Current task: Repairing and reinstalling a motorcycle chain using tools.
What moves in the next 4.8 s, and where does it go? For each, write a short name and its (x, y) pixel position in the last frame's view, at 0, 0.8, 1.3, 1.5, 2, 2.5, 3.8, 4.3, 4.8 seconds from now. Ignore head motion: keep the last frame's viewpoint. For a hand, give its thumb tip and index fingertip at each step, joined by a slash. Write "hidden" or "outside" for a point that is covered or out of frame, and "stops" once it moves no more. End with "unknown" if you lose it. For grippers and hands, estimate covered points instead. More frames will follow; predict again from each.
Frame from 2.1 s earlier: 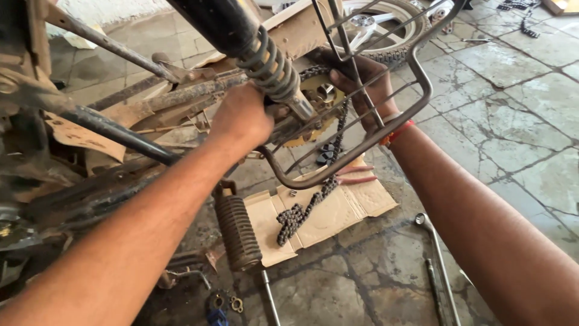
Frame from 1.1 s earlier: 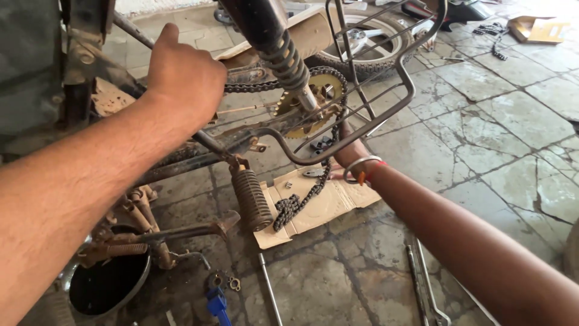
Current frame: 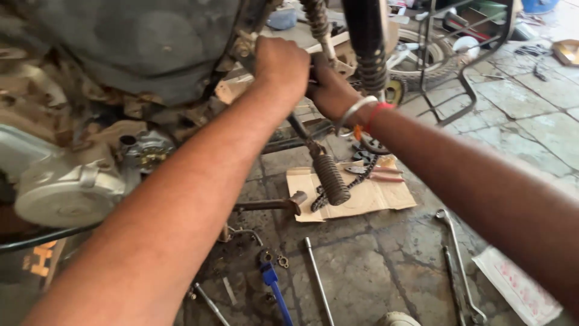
black drive chain: (385, 83) (354, 90) (346, 86) (343, 81) (326, 91) (263, 111) (237, 115) (226, 117) (220, 118)
left hand: (294, 67)/(294, 68) (264, 121)/(250, 104) (251, 92)/(247, 102) (247, 92)/(246, 99) (222, 102)/(224, 111) (176, 117)/(169, 134) (110, 156)/(114, 151) (114, 149)/(116, 152) (119, 149)/(118, 149)
right hand: (304, 85)/(309, 64) (280, 94)/(276, 84) (263, 100)/(260, 91) (266, 86)/(264, 78) (259, 98)/(268, 100) (197, 119)/(201, 126) (151, 131)/(160, 141) (141, 163)/(150, 162) (144, 156)/(159, 160)

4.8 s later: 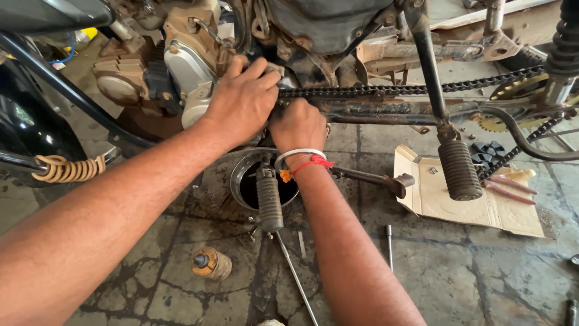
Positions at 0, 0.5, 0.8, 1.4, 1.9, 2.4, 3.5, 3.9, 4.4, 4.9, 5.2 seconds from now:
black drive chain: (362, 91) (360, 92) (360, 90) (361, 93) (362, 92) (362, 92) (359, 87) (362, 87) (378, 86) (382, 82) (381, 80)
rusty side stand: (351, 175) (351, 175) (351, 175) (351, 175) (345, 183) (271, 222) (287, 198) stops
left hand: (266, 97)/(265, 97) (258, 116)/(255, 105) (257, 104)/(259, 95) (264, 97)/(267, 97) (249, 100)/(246, 109) (247, 104)/(247, 110) (265, 105)/(267, 94) (281, 107)/(280, 83) (372, 192)/(362, 183) (325, 129)/(320, 125) (337, 126)/(335, 124)
right hand: (281, 110)/(290, 118) (285, 112)/(294, 108) (278, 113)/(289, 102) (271, 122)/(268, 106) (358, 200)/(377, 183) (286, 268)/(299, 252) (285, 127)/(293, 122) (302, 128)/(308, 120) (332, 138)/(339, 129) (341, 135)/(347, 128) (351, 136)/(357, 129)

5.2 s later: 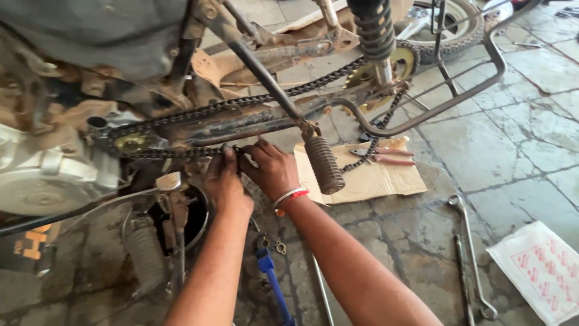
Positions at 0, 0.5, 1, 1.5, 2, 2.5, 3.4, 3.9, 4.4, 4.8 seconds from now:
black drive chain: (249, 101) (246, 103) (239, 97) (239, 97) (232, 102) (237, 101) (249, 105) (246, 103) (233, 108) (231, 109)
small metal chain master link: (336, 165) (336, 165) (336, 165) (336, 165) (336, 165) (336, 165) (336, 165) (336, 165) (314, 158) (296, 152)
left hand: (231, 152)/(229, 150) (243, 142)/(237, 140) (243, 138)/(237, 136) (242, 138)/(236, 134) (240, 138)/(233, 133) (242, 138)/(236, 134) (252, 142)/(242, 140) (247, 146)/(238, 145) (249, 143)/(240, 146) (250, 143)/(243, 141)
right hand: (242, 161)/(245, 153) (367, 141)/(384, 144) (319, 138)/(321, 140) (279, 128)/(274, 129) (267, 133)/(269, 131) (268, 134)/(270, 131) (396, 213)/(387, 200) (359, 169)/(358, 164) (334, 160)/(335, 156) (316, 144)/(319, 146)

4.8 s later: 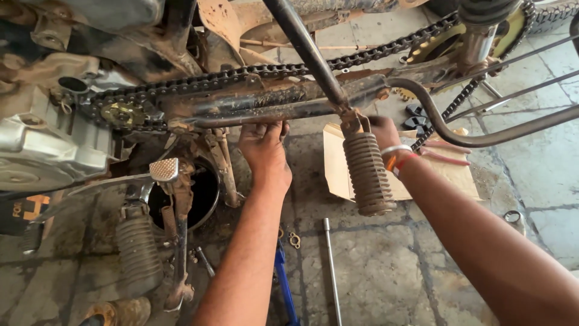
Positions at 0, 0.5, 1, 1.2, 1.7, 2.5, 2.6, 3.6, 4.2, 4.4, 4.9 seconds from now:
black drive chain: (262, 71) (268, 70) (271, 66) (272, 64) (274, 63) (271, 61) (272, 61) (273, 58) (274, 56) (276, 52) (285, 48)
small metal chain master link: (333, 130) (306, 120) (306, 120) (310, 117) (309, 122) (308, 131) (305, 125) (299, 112) (290, 110) (286, 109) (284, 111)
left hand: (280, 116)/(272, 113) (285, 116)/(279, 114) (286, 115)/(281, 113) (286, 114)/(278, 107) (286, 113)/(276, 112) (285, 108)/(277, 106) (286, 106)/(279, 103) (291, 100)/(279, 96) (286, 106)/(274, 97) (278, 107)/(271, 102) (285, 109)/(280, 113)
right hand: (354, 125)/(356, 127) (318, 124)/(306, 116) (311, 120)/(305, 114) (325, 108)/(311, 105) (418, 132)/(431, 138) (326, 122)/(328, 119) (332, 116)/(318, 119) (326, 110)/(316, 109) (304, 127)/(296, 109) (311, 108)/(310, 106) (397, 153)/(401, 148)

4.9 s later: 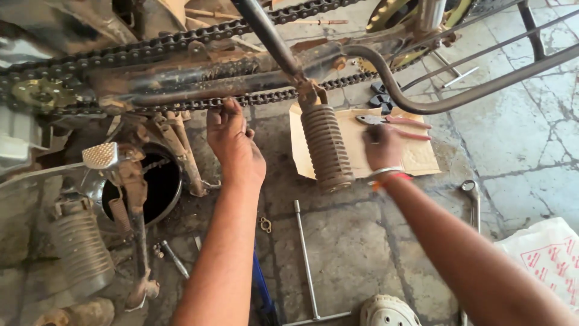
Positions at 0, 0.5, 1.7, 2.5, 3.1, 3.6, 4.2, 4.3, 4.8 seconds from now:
black drive chain: (226, 31) (229, 30) (225, 29) (232, 21) (236, 23) (233, 27) (235, 28) (235, 28) (242, 27)
small metal chain master link: (232, 101) (239, 101) (238, 100) (237, 92) (252, 96) (251, 95) (252, 96) stops
left hand: (235, 99)/(230, 104) (242, 98)/(238, 101) (241, 97)/(240, 101) (240, 87)/(242, 93) (250, 96)/(250, 87) (248, 96)/(251, 91) (248, 99)/(251, 91) stops
right hand: (362, 138)/(367, 133) (379, 138)/(370, 128) (402, 129)/(408, 125) (315, 205)/(310, 200) (271, 111)/(278, 102) (264, 107)/(271, 99) (265, 107)/(275, 104) (265, 107)/(275, 103) (270, 106)/(284, 105)

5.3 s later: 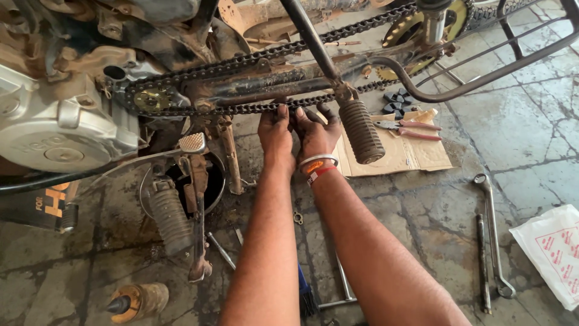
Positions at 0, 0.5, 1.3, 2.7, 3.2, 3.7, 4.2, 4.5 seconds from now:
left hand: (283, 106)/(285, 106) (282, 106)/(283, 106) (287, 106)/(281, 90) (292, 109)/(285, 98) stops
right hand: (301, 111)/(317, 103) (299, 110)/(313, 94) (296, 111)/(309, 91) (300, 102)/(304, 94) (305, 106)/(304, 98) (295, 108)/(300, 95) (301, 117)/(300, 112) (298, 112)/(293, 111)

